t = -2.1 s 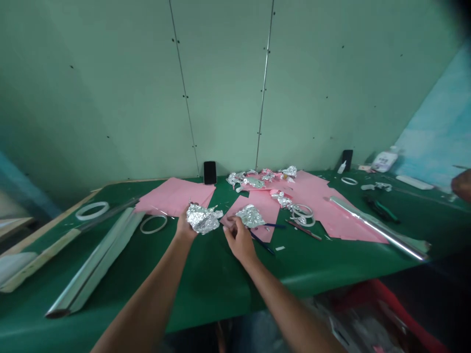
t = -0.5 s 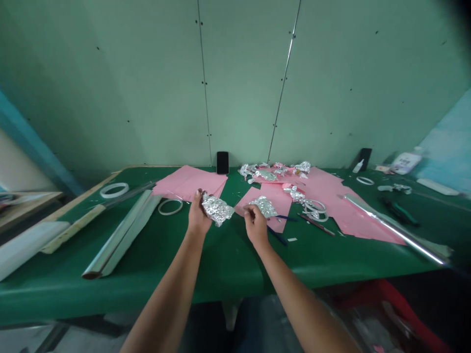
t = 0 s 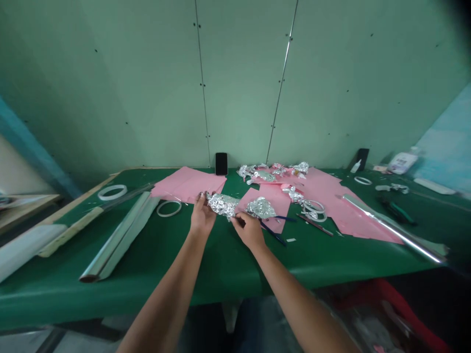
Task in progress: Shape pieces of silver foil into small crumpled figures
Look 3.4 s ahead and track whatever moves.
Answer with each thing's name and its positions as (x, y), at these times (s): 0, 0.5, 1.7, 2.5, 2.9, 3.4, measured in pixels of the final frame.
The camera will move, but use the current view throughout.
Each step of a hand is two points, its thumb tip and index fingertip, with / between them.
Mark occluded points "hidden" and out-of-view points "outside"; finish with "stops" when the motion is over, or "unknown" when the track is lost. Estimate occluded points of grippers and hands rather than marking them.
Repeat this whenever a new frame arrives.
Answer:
crumpled foil figure with wire loop: (223, 205) (227, 204) (230, 203) (227, 184) (235, 178) (234, 183)
left hand: (206, 192)/(203, 195) (209, 193)/(205, 195) (210, 195)/(205, 196) (222, 163)/(225, 166) (209, 169)/(214, 172) (213, 174)/(217, 178)
right hand: (232, 218)/(232, 222) (238, 215)/(239, 219) (240, 216)/(240, 217) (230, 169)/(227, 170) (237, 167)/(236, 168) (240, 172)/(239, 173)

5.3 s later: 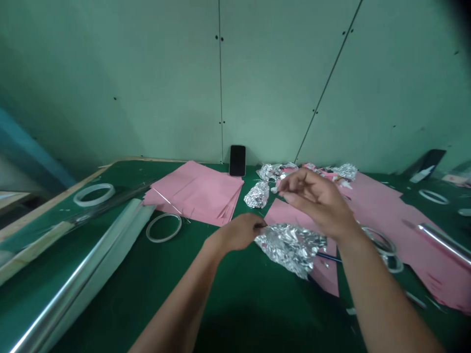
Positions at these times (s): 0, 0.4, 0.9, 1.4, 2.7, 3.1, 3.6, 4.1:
crinkled silver foil sheet: (291, 246) (270, 230) (264, 239) (264, 309) (237, 321) outside (251, 322) (251, 320)
left hand: (265, 224)/(265, 230) (256, 209)/(255, 217) (252, 218)/(248, 209) (264, 326)/(260, 282) (225, 325)/(230, 286) (225, 338)/(250, 303) (247, 275)/(249, 276) (252, 276)/(254, 274)
right hand: (291, 200)/(290, 200) (291, 201)/(283, 187) (287, 219)/(283, 214) (288, 319)/(276, 293) outside/(244, 299) (260, 287)/(256, 261) (258, 268)/(255, 267) (260, 268)/(254, 269)

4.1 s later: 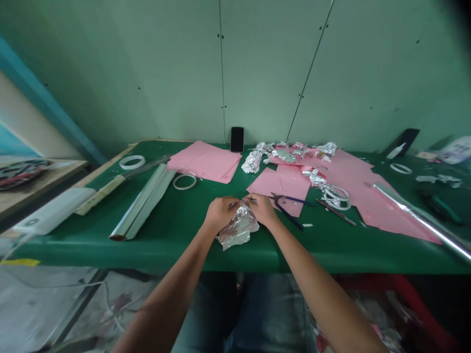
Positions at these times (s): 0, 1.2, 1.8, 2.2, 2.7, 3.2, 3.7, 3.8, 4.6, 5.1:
crinkled silver foil sheet: (238, 226) (237, 219) (235, 214) (234, 215) (235, 216) (235, 211) (236, 212) (236, 212) (241, 219) (242, 221)
small crumpled foil scrap: hidden hidden hidden (247, 203) (252, 204) (276, 192) (282, 193) stops
left hand: (239, 203)/(242, 205) (234, 202)/(238, 198) (239, 222)/(241, 208) (238, 222)/(239, 207) (236, 220)/(237, 210) (220, 210)/(229, 207) (227, 217)/(235, 214) (227, 218)/(234, 215) (233, 223)/(239, 210) (224, 216)/(227, 207)
right hand: (245, 198)/(242, 202) (245, 199)/(244, 190) (247, 205)/(245, 194) (246, 205)/(249, 191) (256, 209)/(253, 195) (274, 190)/(270, 186) (251, 219)/(244, 213) (252, 216)/(251, 207) (251, 221)/(245, 209) (248, 242)/(236, 230)

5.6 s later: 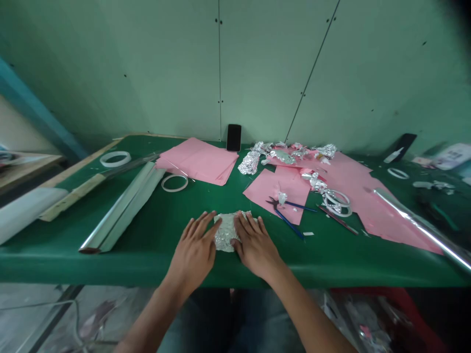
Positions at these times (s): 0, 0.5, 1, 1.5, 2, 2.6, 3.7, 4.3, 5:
crinkled silver foil sheet: (228, 231) (237, 230) (233, 229) (240, 228) (233, 228) (238, 229) (235, 230) (235, 231) (226, 228)
left hand: (218, 239)/(227, 221) (239, 263)/(235, 229) (236, 251)/(234, 233) (227, 227)/(239, 220) (226, 226)/(228, 207) (228, 229)/(239, 220) (230, 215)/(230, 203) (230, 214)/(232, 203) (222, 213)/(229, 203)
right hand: (234, 240)/(234, 218) (244, 248)/(248, 222) (270, 240)/(269, 232) (254, 220)/(247, 210) (241, 225)/(242, 205) (248, 215)/(241, 205) (237, 212)/(239, 203) (238, 213)/(240, 203) (245, 210)/(241, 203)

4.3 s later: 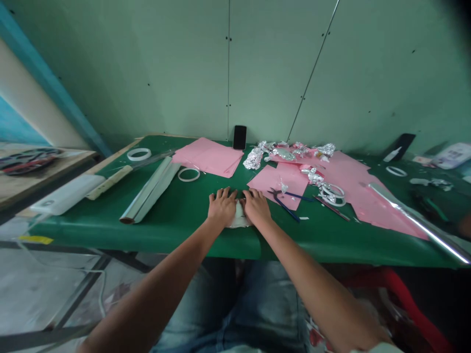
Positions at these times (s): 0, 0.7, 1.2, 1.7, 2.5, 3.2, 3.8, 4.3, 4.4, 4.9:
crinkled silver foil sheet: (239, 215) (231, 211) (230, 207) (221, 191) (239, 190) (238, 190) (241, 205) (245, 212) (246, 212) (245, 207)
left hand: (235, 199)/(236, 191) (228, 198)/(234, 191) (225, 196)/(231, 193) (219, 182)/(217, 178) (233, 180)/(230, 184) (232, 179)/(229, 184) (244, 194)/(239, 199) (247, 196)/(243, 204) (247, 195)/(245, 202) (246, 194)/(240, 200)
right hand: (242, 199)/(243, 191) (248, 197)/(245, 192) (256, 185)/(250, 191) (255, 188)/(249, 187) (253, 188)/(252, 195) (251, 191)/(254, 198) (251, 189)/(247, 185) (249, 190)/(247, 194) (249, 189)/(247, 193) (249, 189)/(250, 196)

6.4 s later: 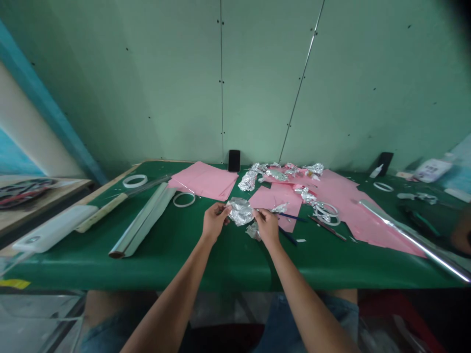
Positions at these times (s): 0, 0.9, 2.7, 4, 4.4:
crumpled foil figure with wire loop: (248, 181) (248, 181) (248, 181) (248, 183) (250, 191)
crinkled silver foil sheet: (240, 211) (238, 212) (237, 212) (272, 180) (267, 180)
left hand: (232, 206)/(229, 209) (234, 209)/(230, 214) (231, 208)/(228, 213) (250, 171)/(248, 172) (254, 179)/(253, 180)
right hand: (254, 209)/(251, 216) (243, 222)/(238, 221) (292, 250)/(284, 220) (276, 176)/(276, 168) (270, 175)/(270, 170)

